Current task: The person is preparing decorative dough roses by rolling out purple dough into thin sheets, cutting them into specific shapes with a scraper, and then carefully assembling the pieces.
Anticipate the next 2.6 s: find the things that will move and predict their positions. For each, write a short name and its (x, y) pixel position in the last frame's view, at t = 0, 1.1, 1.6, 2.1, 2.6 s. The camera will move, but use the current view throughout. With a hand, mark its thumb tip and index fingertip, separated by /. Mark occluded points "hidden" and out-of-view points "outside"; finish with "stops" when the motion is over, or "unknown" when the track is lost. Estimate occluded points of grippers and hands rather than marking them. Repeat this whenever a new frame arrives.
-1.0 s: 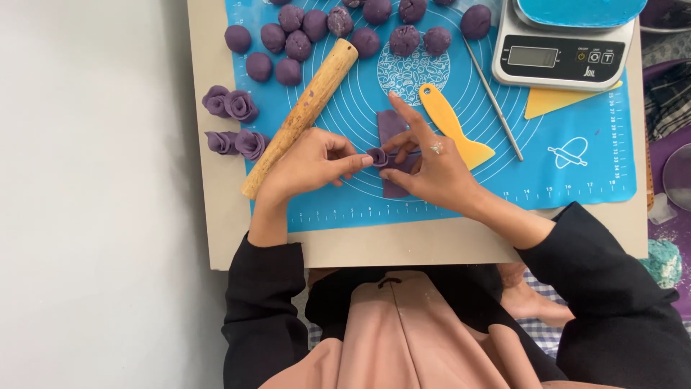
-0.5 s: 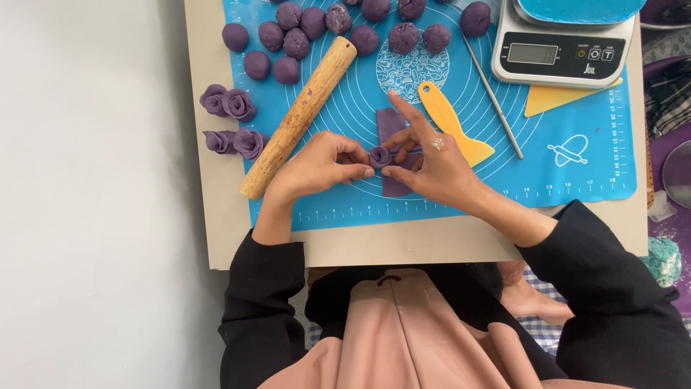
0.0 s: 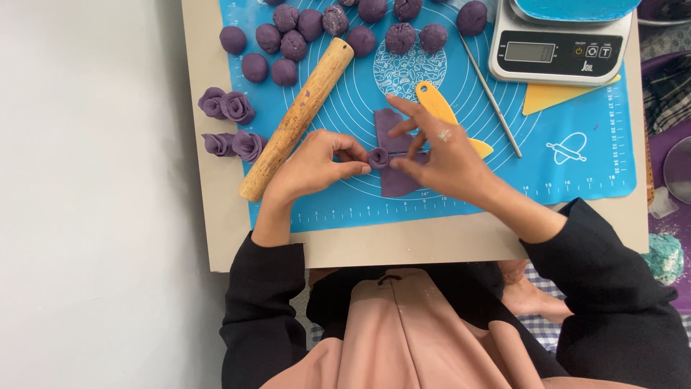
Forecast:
thin metal stick: (490, 96) (471, 85) (399, 145) (405, 150) (401, 139)
left hand: (368, 166)/(371, 161) (352, 124)/(352, 123) (353, 126)/(379, 114) (357, 138)/(371, 140) (364, 135)/(371, 138)
right hand: (398, 163)/(390, 99) (483, 116)/(493, 117) (415, 157)/(423, 151) (416, 158)/(420, 155) (427, 148)/(412, 139)

